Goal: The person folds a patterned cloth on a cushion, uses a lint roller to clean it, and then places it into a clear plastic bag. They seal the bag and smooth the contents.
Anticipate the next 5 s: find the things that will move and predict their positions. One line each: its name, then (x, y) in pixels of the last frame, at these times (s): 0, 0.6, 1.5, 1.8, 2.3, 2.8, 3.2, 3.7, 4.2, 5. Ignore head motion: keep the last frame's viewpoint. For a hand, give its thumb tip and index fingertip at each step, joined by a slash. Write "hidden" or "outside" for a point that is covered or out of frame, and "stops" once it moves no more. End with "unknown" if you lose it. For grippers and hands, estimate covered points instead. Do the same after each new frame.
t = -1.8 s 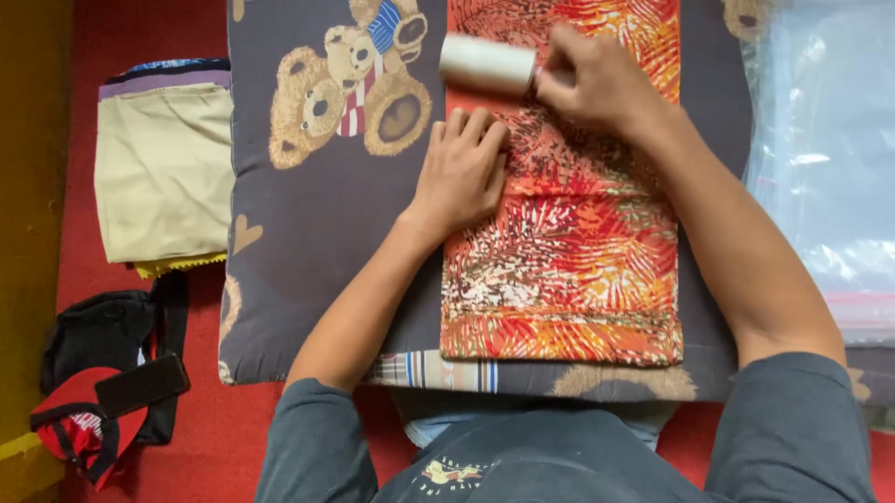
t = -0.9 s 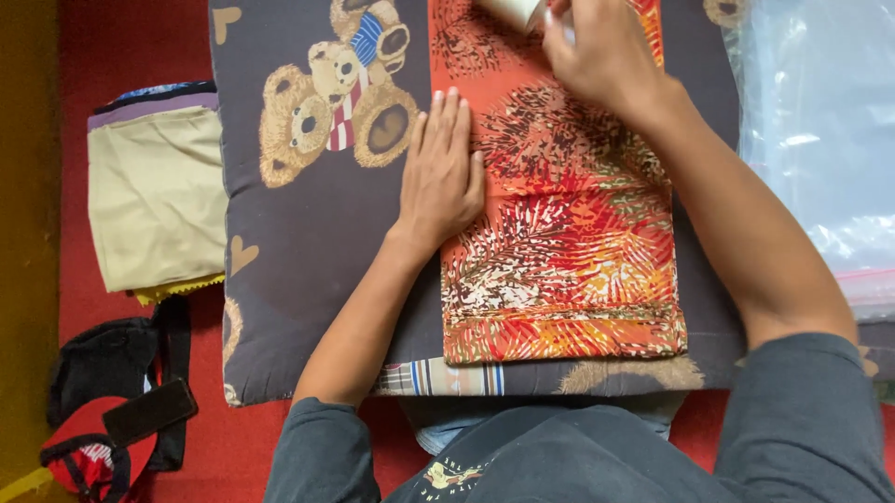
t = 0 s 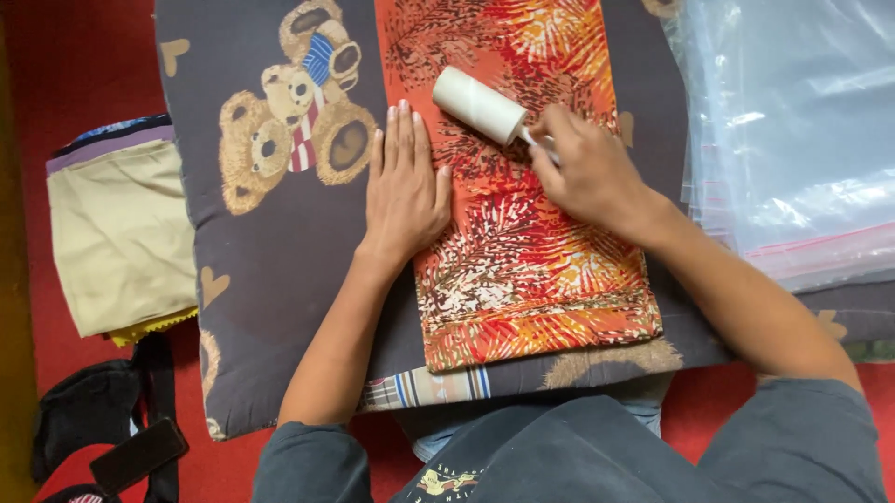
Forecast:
white lint roller: (489, 112) (546, 58) (497, 199) (601, 120) (510, 229) (655, 138) (538, 258) (661, 188) (670, 212) (599, 363)
left hand: (448, 167)/(420, 115) (448, 165)/(420, 111) (449, 167)/(422, 112) (451, 166)/(423, 113) (449, 163)/(422, 110) (450, 164)/(420, 112) (452, 164)/(422, 110) (454, 164)/(423, 111) (455, 164)/(426, 111) (447, 360)/(470, 322)
right hand: (538, 143)/(540, 130) (583, 111)/(593, 103) (542, 251)/(545, 235) (617, 182)/(629, 167) (559, 266)/(569, 257) (663, 202)/(678, 191) (584, 297)/(587, 295) (680, 252)/(693, 249) (691, 274)/(708, 261) (621, 326)/(631, 325)

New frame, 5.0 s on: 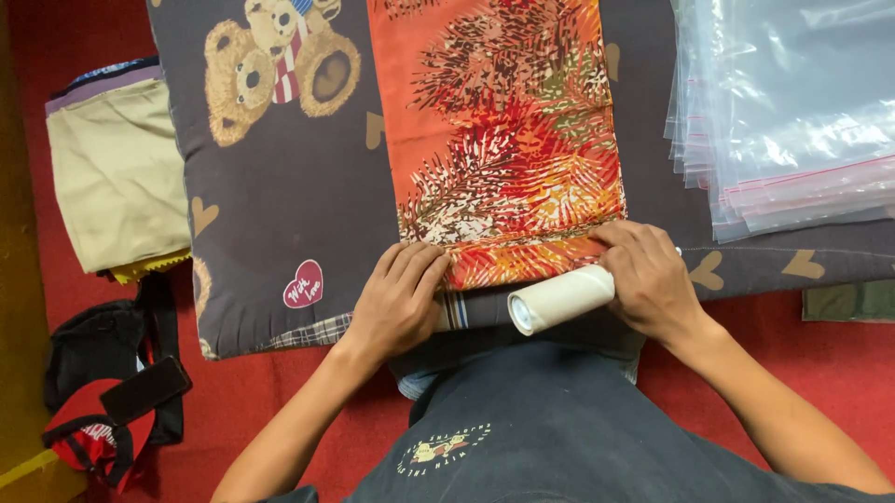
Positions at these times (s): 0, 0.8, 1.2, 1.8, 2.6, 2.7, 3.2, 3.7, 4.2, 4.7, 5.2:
orange and red patterned cloth: (496, 91) (498, 142) (499, 102) (496, 93) (491, 82) (492, 97) (500, 140) stops
white lint roller: (572, 296) (699, 148) outside outside (657, 85) (657, 104) (636, 127) (569, 95) (504, 96) (621, 55) (522, 173)
left hand: (425, 291)/(447, 254) (413, 244)/(403, 259) (391, 49)/(371, 77) (380, 3)/(361, 14) (397, 191)/(389, 192) (403, 210)/(393, 210) (421, 182)/(408, 159) (446, 110)/(428, 50) (445, 121)/(438, 62) stops
right hand: (595, 260)/(605, 259) (631, 212)/(641, 217) (605, 14)/(634, 32) outside (607, 148)/(633, 151) (609, 165)/(637, 170) (623, 186)/(642, 182) (581, 160)/(590, 146) (530, 171)/(529, 139) (615, 141)/(620, 116) (547, 241)/(547, 224)

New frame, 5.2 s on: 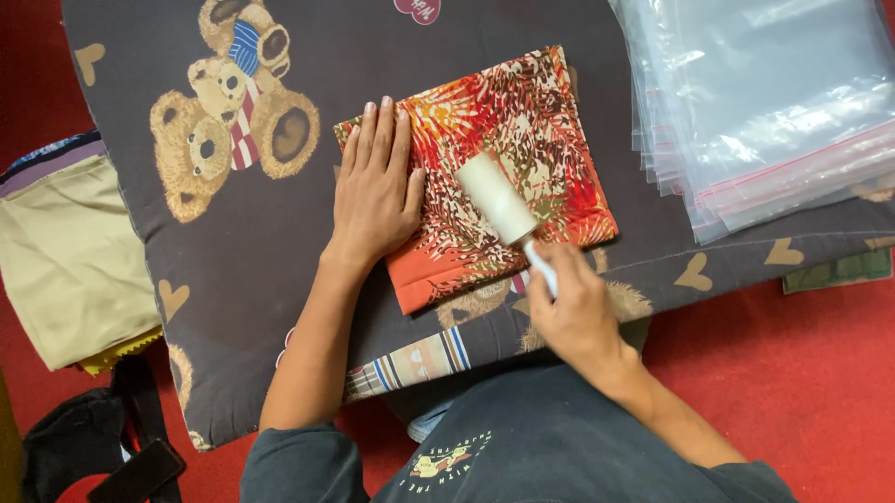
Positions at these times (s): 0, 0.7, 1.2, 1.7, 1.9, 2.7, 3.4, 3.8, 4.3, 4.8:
white lint roller: (503, 208) (501, 270) (622, 192) (485, 313) (470, 225) (409, 202) (441, 146) (542, 82) (472, 191) (606, 135)
left hand: (423, 170)/(407, 113) (423, 168)/(407, 109) (413, 164)/(407, 118) (385, 158)/(409, 151) (355, 149)/(403, 145) (237, 135)/(324, 119) (415, 168)/(374, 116) stops
right hand: (539, 273)/(537, 256) (549, 317)/(547, 299) (635, 265)/(648, 252) (544, 325)/(541, 316) (526, 256)/(527, 245) (468, 190)/(466, 187) (486, 201)/(483, 185) (565, 151)/(567, 136) (521, 239)/(517, 228) (612, 207)/(619, 197)

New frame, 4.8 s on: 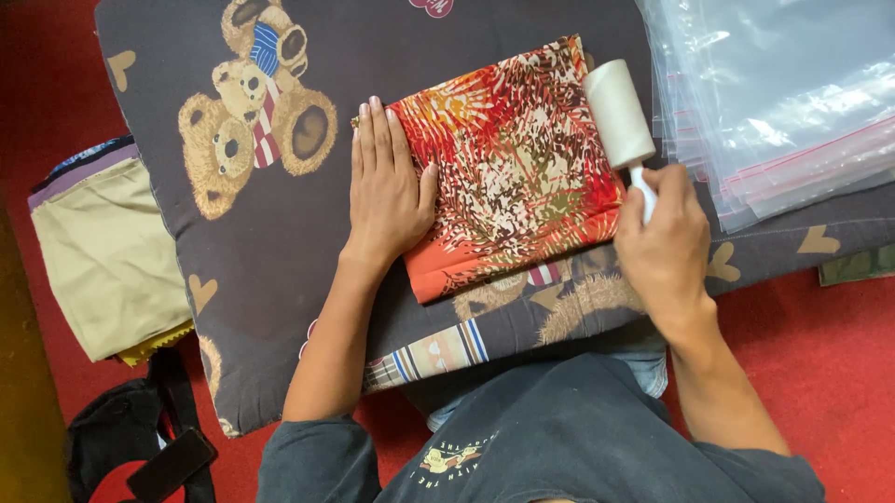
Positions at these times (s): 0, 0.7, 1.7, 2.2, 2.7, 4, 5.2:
white lint roller: (622, 124) (662, 172) (492, 299) (455, 247) (408, 262) (434, 269) (418, 323)
left hand: (436, 165)/(395, 112) (435, 161)/(392, 108) (433, 163)/(391, 109) (339, 144)/(405, 139) (315, 143)/(401, 139) (318, 142)/(375, 123) (393, 163)/(416, 159)
right hand: (630, 198)/(637, 188) (668, 242)/(685, 233) (546, 327)/(546, 317) (513, 270)/(509, 266) (468, 275)/(463, 256) (489, 268)/(498, 268) (462, 308)/(458, 282)

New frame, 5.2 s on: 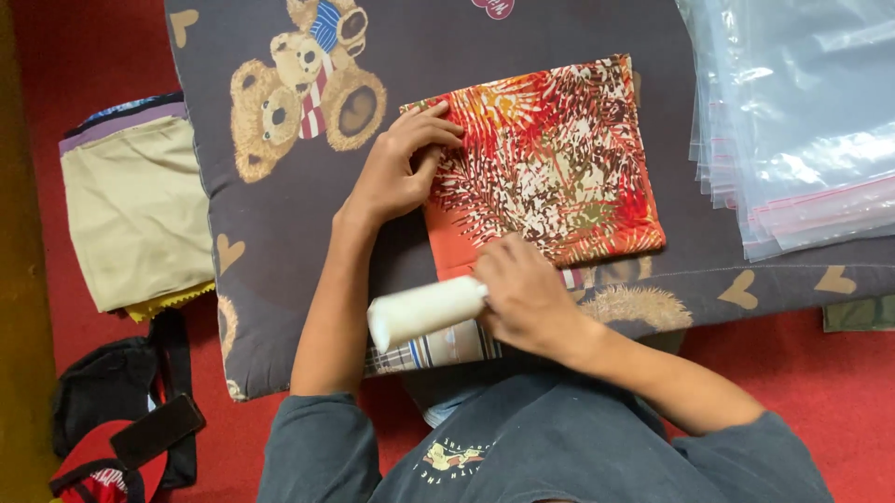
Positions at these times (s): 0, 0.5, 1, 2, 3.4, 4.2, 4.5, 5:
orange and red patterned cloth: (534, 173) (549, 166) (554, 176) (534, 193) (540, 198) stops
white lint roller: (439, 309) (600, 134) (857, 222) (664, 190) (617, 149) (517, 146) (633, 90) (598, 121)
left hand: (438, 149)/(462, 147) (426, 199)/(469, 149) (455, 181)/(459, 167) (467, 257)/(439, 240) (483, 182)/(474, 132) (484, 161)/(458, 104) stops
right hand: (483, 301)/(485, 274) (542, 195)/(542, 190) (678, 235)/(729, 254) (639, 239)/(666, 252) (635, 223)/(647, 205) (551, 204)/(557, 187) (633, 164)/(641, 149) (604, 191)/(616, 177)

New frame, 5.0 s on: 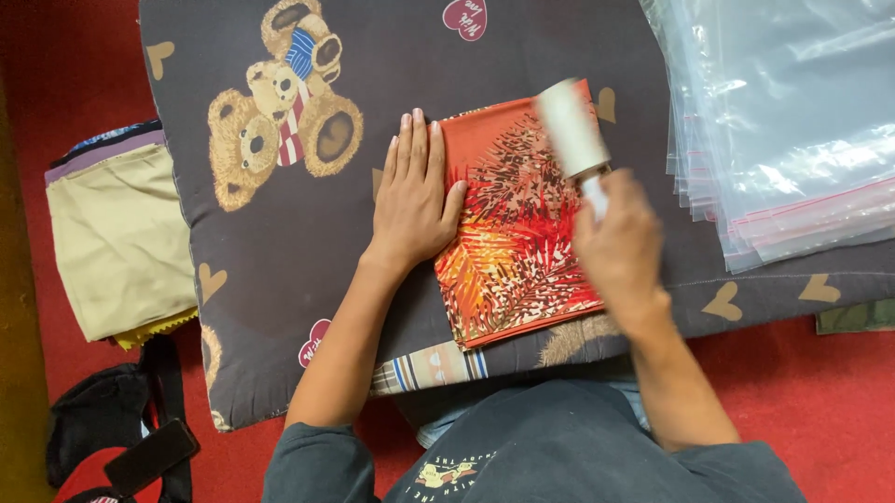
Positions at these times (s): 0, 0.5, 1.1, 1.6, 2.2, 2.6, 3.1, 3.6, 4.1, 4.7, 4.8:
white lint roller: (576, 138) (522, 203) (525, 253) (563, 275) (567, 315) (507, 325) (483, 316) (466, 173) (509, 151) (627, 96) (617, 105)
left hand: (465, 181)/(439, 125) (466, 183)/(449, 126) (467, 183)/(445, 126) (467, 184)/(444, 127) (465, 183)/(442, 125) (467, 183)/(444, 125) (414, 160)/(435, 152) (404, 181)/(416, 175) (449, 179)/(432, 125) (459, 186)/(435, 130) (459, 185)/(436, 129)
right hand: (586, 207)/(596, 193) (549, 261)/(554, 249) (562, 305)/(566, 291) (586, 337)/(594, 326) (607, 365)/(610, 357) (558, 358)/(557, 351) (542, 319)/(544, 320) (519, 182)/(520, 170) (553, 209)/(554, 194) (637, 164)/(645, 150) (621, 185)/(632, 169)

